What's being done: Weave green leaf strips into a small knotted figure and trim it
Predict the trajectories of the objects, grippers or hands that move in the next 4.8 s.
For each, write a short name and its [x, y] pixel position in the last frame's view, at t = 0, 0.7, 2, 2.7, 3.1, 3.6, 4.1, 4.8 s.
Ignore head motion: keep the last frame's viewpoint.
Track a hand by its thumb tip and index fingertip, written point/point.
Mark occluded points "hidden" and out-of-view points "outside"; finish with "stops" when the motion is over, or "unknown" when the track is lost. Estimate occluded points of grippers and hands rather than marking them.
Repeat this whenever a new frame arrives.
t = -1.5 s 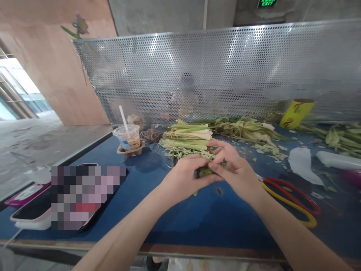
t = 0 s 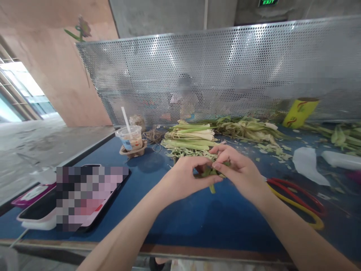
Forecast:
woven green leaf figure: [212, 170] [208, 155] [211, 165] [215, 159] [219, 169] [215, 159] [207, 157] [216, 160]
left hand: [222, 178]/[216, 179] [214, 164]/[208, 151] [210, 174]/[209, 174] [214, 165]/[219, 161] [217, 172]/[209, 173] [211, 160]/[206, 167] [206, 150]/[201, 161] [209, 157]/[204, 167]
right hand: [213, 163]/[218, 170] [206, 170]/[206, 176] [215, 165]/[224, 175] [228, 151]/[228, 160] [224, 172]/[213, 162] [216, 156]/[213, 162] [224, 155]/[210, 158] [212, 166]/[209, 153]

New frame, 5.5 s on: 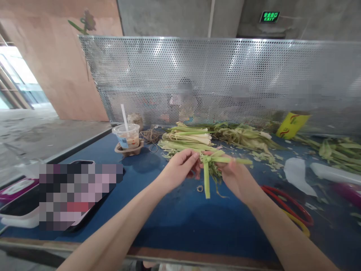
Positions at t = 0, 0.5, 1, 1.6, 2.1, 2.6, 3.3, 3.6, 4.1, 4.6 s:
woven green leaf figure: [208, 160] [204, 164] [210, 165] [214, 168] [211, 168] [208, 168] [226, 154] [219, 154] [214, 166] [219, 176]
left hand: [202, 153]/[199, 165] [205, 155]/[207, 166] [212, 159]/[204, 176] [210, 163]/[208, 173] [207, 158]/[212, 172] [205, 158]/[211, 164] [203, 181]/[208, 168] [118, 102]/[148, 93] [205, 168]/[205, 173] [212, 174]/[205, 184]
right hand: [229, 158]/[207, 157] [210, 163]/[203, 164] [217, 159]/[214, 157] [221, 158]/[218, 158] [222, 159]/[217, 156] [203, 173]/[201, 158] [224, 150]/[219, 151] [216, 154]/[212, 152] [211, 167]/[209, 164] [211, 182]/[216, 173]

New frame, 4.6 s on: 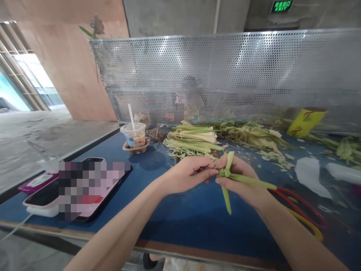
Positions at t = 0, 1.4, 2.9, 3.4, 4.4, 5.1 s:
woven green leaf figure: [224, 173] [228, 163] [207, 160] [210, 161] [212, 174] [221, 170]
left hand: [217, 172]/[210, 181] [227, 184]/[221, 191] [212, 163]/[211, 159] [208, 169]/[212, 166] [203, 172]/[213, 165] [237, 193]/[222, 166]
right hand: [216, 179]/[220, 171] [223, 158]/[228, 156] [227, 162]/[220, 158] [215, 169]/[230, 186] [213, 164]/[226, 176] [222, 152]/[228, 167]

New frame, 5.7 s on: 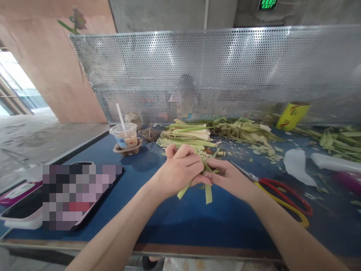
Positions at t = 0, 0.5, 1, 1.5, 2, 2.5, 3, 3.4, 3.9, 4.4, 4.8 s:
woven green leaf figure: [206, 172] [214, 174] [217, 170] [219, 173] [210, 162] [208, 157] [203, 159] [204, 157] [200, 162] [203, 160] [203, 159]
left hand: [215, 188]/[194, 175] [218, 189]/[196, 181] [216, 182]/[198, 185] [219, 196]/[197, 173] [209, 159]/[205, 156] [209, 183]/[213, 153] [204, 155]/[210, 161] [210, 163]/[214, 159] [206, 155]/[209, 158] [195, 152]/[202, 161] [198, 151]/[200, 164]
right hand: [201, 173]/[204, 178] [203, 179]/[209, 184] [209, 169]/[215, 177] [227, 157]/[211, 180] [220, 152]/[202, 175] [203, 165]/[200, 174] [198, 167]/[212, 189] [199, 165]/[208, 187] [210, 159]/[192, 173] [206, 161]/[199, 170] [202, 167]/[199, 172]

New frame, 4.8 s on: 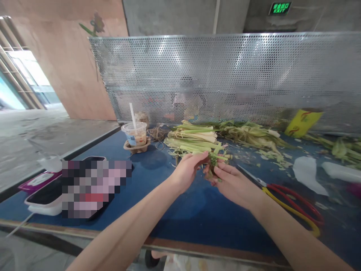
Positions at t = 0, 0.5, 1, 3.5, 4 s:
woven green leaf figure: [213, 160] [209, 158] [206, 157] [210, 171] [210, 171]
left hand: [210, 151]/[212, 165] [205, 147]/[216, 153] [204, 145]/[211, 156] [168, 139]/[166, 136] [157, 113]/[158, 112]
right hand: [213, 167]/[209, 172] [213, 160]/[213, 172] [206, 167]/[209, 179] [226, 159]/[236, 174] [224, 159]/[235, 174]

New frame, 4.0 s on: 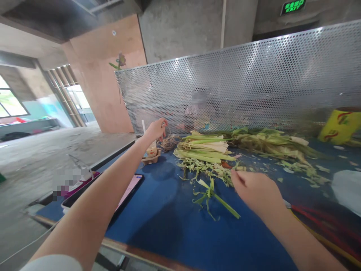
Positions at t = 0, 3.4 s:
left hand: [166, 126]/[167, 126] [141, 155]/[140, 157]

